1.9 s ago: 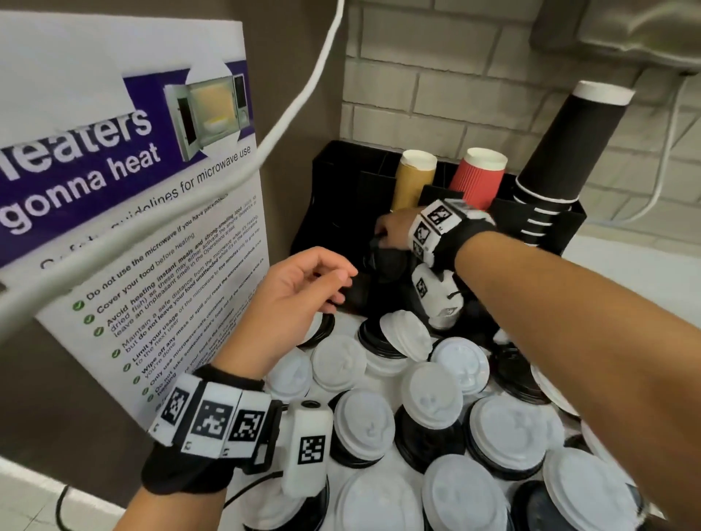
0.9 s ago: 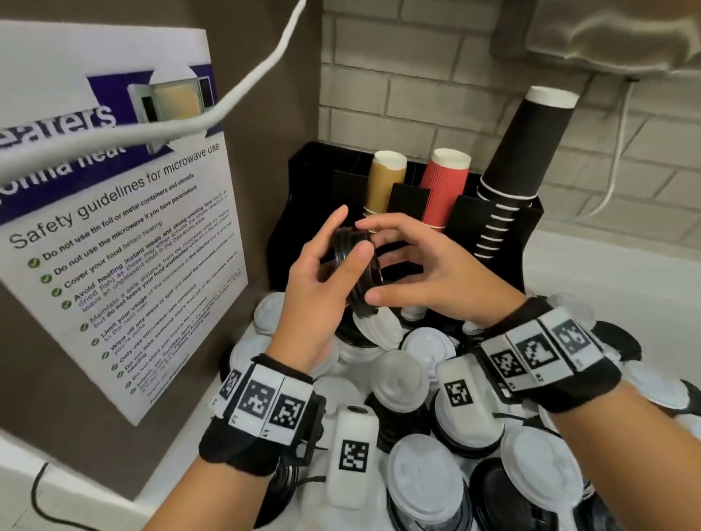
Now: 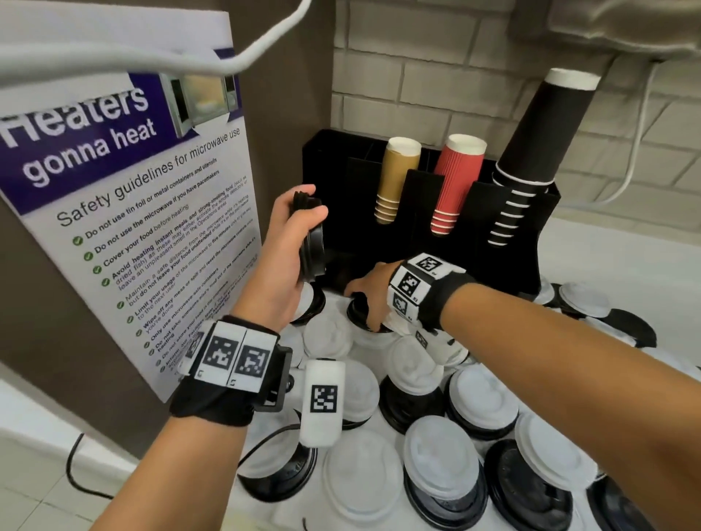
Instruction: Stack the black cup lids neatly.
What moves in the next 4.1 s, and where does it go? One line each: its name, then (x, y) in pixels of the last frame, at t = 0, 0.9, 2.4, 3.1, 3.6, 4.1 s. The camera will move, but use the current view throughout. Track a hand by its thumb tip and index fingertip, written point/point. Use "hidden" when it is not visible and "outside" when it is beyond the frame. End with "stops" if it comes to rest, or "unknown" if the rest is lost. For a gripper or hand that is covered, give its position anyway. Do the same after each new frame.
stack of black cup lids: (311, 238) (328, 247) (295, 209) (294, 214) (302, 199) (345, 247)
black cup lid: (361, 312) (356, 242) hidden hidden hidden hidden
black cup lid: (314, 302) (314, 302) (314, 302) (294, 305) (308, 283) (364, 245)
white cup lid: (302, 300) hidden (284, 297) hidden hidden hidden
left hand: (319, 209)/(322, 186) (323, 207)/(334, 190) (304, 174)/(308, 156) (302, 177)/(309, 160) (304, 165)/(308, 142) (350, 203)/(372, 203)
right hand: (370, 327)/(346, 293) (358, 254)/(351, 207) (301, 284)/(292, 263) (300, 320)/(294, 291) (293, 295)/(291, 263) (362, 259)/(358, 212)

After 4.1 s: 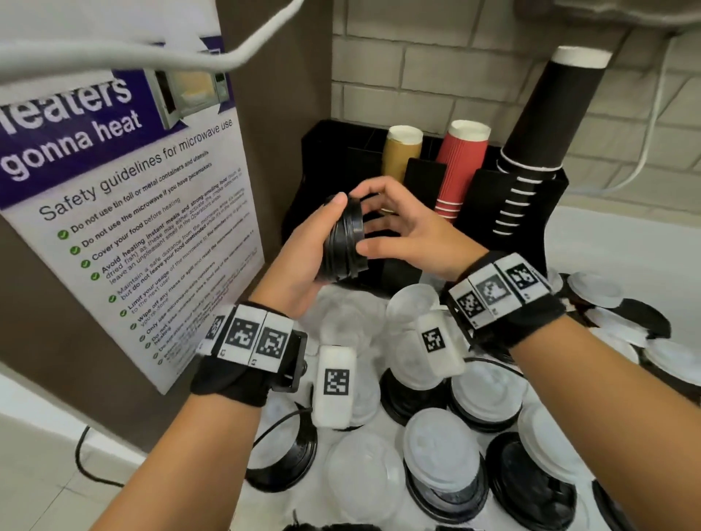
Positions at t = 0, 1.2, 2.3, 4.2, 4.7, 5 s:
stack of black cup lids: (340, 239) (293, 169) (281, 150) (297, 157) stops
black cup lid: (286, 459) (286, 459) (272, 453) hidden hidden hidden
white cup lid: (271, 432) (255, 434) hidden (255, 435) stops
left hand: (343, 193)/(367, 192) (313, 136)/(309, 128) (302, 115)/(298, 106) (325, 141)/(313, 112) (320, 138)/(308, 110) (319, 138)/(309, 109)
right hand: (358, 250)/(354, 202) (268, 452)/(240, 398) (302, 454)/(227, 452) unknown

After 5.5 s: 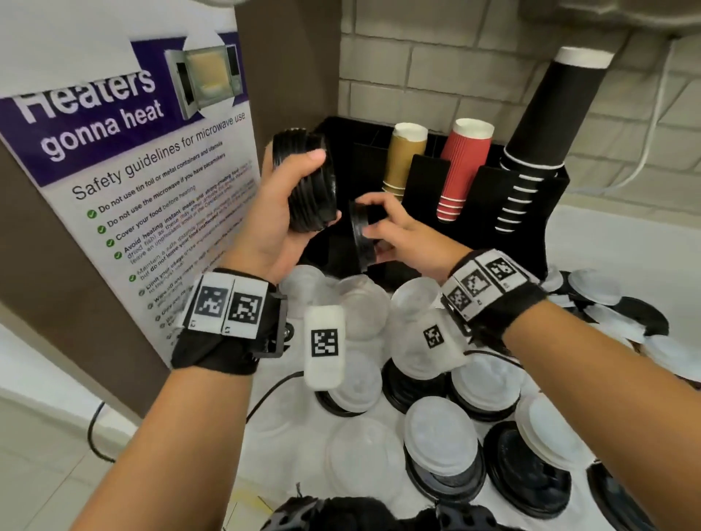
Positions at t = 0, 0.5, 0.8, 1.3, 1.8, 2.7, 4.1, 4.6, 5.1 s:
stack of black cup lids: (308, 182) (368, 246) (362, 250) (292, 214) (280, 208) (318, 227) (343, 246) (321, 230) (336, 228)
black cup lid: (361, 235) (384, 245) hidden hidden hidden hidden hidden hidden hidden
black cup lid: (335, 402) (335, 402) (335, 402) (335, 402) (335, 402) (379, 278) hidden hidden hidden
white cup lid: (357, 381) (354, 380) (352, 380) (350, 379) (319, 283) hidden hidden hidden hidden
white cup lid: (415, 350) (415, 350) (415, 350) (415, 350) (415, 350) (415, 350) (415, 351) (366, 283) hidden
left hand: (320, 159)/(318, 153) (374, 210)/(382, 207) (371, 213)/(379, 213) (304, 186)/(302, 184) (291, 178)/(288, 174) (328, 200)/(329, 196) (353, 229)/(346, 219) (317, 206)/(334, 207) (314, 204)/(355, 206)
right hand: (356, 232)/(352, 206) (386, 266)/(382, 206) (375, 273)/(377, 212) (353, 406)/(323, 349) (311, 305)/(305, 250) (382, 296)/(375, 247) (432, 380)/(388, 331) (371, 303)/(359, 247) (449, 390)/(381, 370)

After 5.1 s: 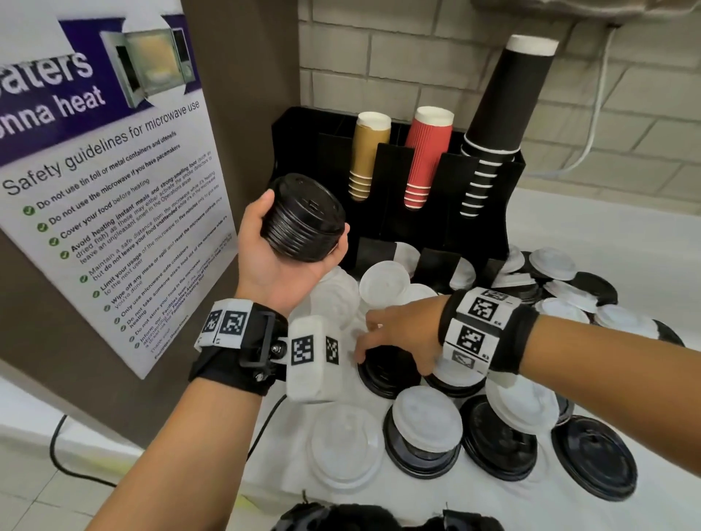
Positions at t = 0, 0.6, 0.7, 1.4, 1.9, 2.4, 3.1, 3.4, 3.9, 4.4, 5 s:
stack of black cup lids: (303, 218) (316, 238) (317, 234) (354, 268) (349, 265) (314, 247) (309, 237) (316, 235) (326, 244) (393, 277) (417, 278)
black cup lid: (389, 370) (386, 375) (382, 373) (380, 248) (363, 253) hidden hidden hidden hidden hidden hidden
black cup lid: (421, 451) (421, 451) (421, 451) (421, 451) (421, 451) (421, 451) (421, 451) (421, 456) (419, 339) (418, 270) (428, 267)
white cup lid: (427, 418) (427, 418) (427, 418) (427, 418) (427, 418) (427, 418) (390, 324) hidden hidden hidden hidden
left hand: (278, 194)/(321, 195) (286, 213)/(331, 205) (288, 209)/(332, 202) (331, 234)/(372, 234) (324, 233)/(363, 234) (285, 222)/(327, 221) (277, 216)/(314, 210) (287, 212)/(320, 208) (297, 221)/(336, 214) (380, 251)/(416, 251) (396, 253)/(431, 254)
right hand: (423, 370)/(358, 357) (419, 393)/(355, 358) (410, 387)/(352, 358) (383, 254)/(355, 206) (368, 272)/(342, 219) (380, 347)/(364, 301) (403, 364)/(374, 296) (459, 499)/(377, 431) (430, 372)/(388, 304) (419, 293)/(420, 234) (427, 292)/(424, 226)

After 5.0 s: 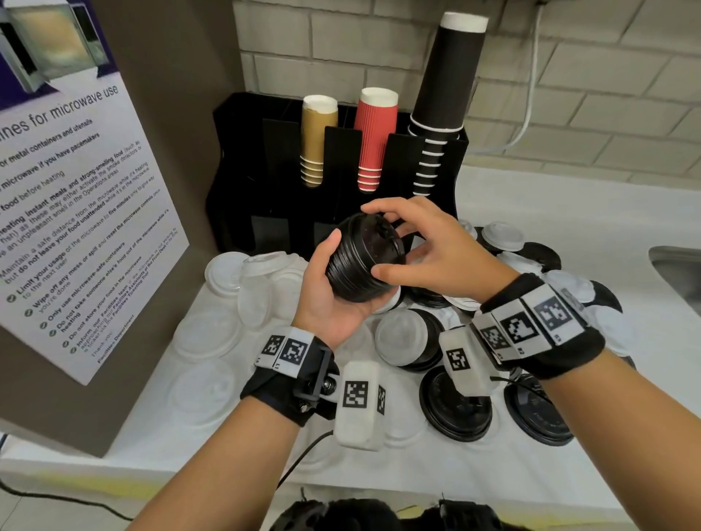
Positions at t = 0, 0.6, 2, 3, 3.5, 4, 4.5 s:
stack of black cup lids: (364, 257) (307, 225) (345, 232) (357, 238) (337, 222) (334, 215) (344, 224)
black cup lid: (425, 343) (425, 343) (386, 214) hidden hidden hidden hidden
black cup lid: (455, 404) (455, 404) (455, 404) (455, 404) (455, 404) (467, 420) (434, 297)
white cup lid: (401, 336) (395, 340) (433, 323) stops
white cup lid: (476, 369) (476, 369) (476, 369) (476, 369) (458, 365) hidden hidden
left hand: (342, 234)/(377, 233) (273, 209)/(320, 203) (317, 207)/(359, 206) (327, 218)/(366, 218) (307, 205)/(350, 203) (306, 198)/(352, 199) (319, 206)/(357, 205)
right hand: (374, 269)/(366, 205) (411, 361)/(371, 318) (389, 232)/(385, 183) (404, 273)/(404, 228) (477, 393)/(420, 349) (498, 449)/(425, 382) (438, 324)/(421, 267)

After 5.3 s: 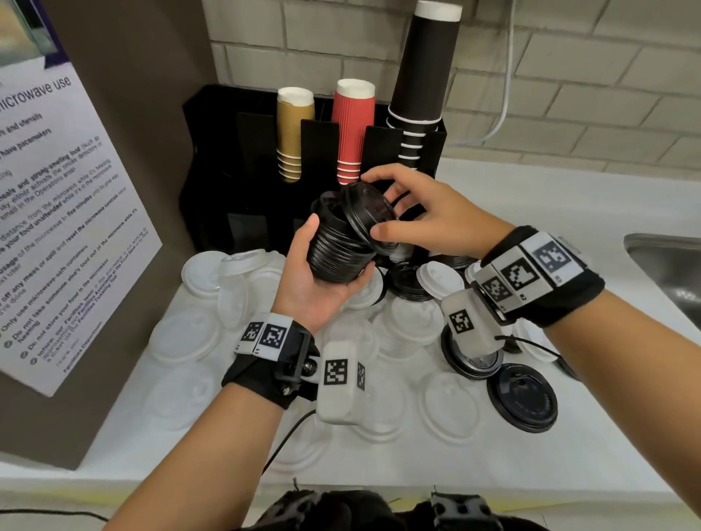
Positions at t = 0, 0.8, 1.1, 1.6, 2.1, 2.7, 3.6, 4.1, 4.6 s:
stack of black cup lids: (341, 241) (347, 236) (309, 221) (284, 214) (274, 212) (281, 210) (316, 219) (368, 241) (372, 246)
black cup lid: hidden hidden hidden (358, 294) (357, 297) (366, 300) (385, 189) (382, 216) (378, 217)
white cup lid: (367, 288) (367, 288) (367, 288) (339, 266) hidden hidden hidden hidden hidden
left hand: (321, 216)/(352, 216) (324, 216)/(357, 216) (275, 204)/(320, 200) (249, 198)/(293, 192) (241, 197)/(283, 191) (246, 195)/(288, 190) (283, 201)/(336, 198) (341, 223)/(386, 226) (349, 225)/(391, 238)
right hand: (371, 227)/(362, 177) (359, 238)/(340, 181) (369, 222)/(370, 214) (345, 281)/(336, 242) (337, 308)/(338, 270) (351, 310)/(343, 259) (391, 202)/(379, 157) (383, 236)/(362, 179) (385, 227)/(348, 189)

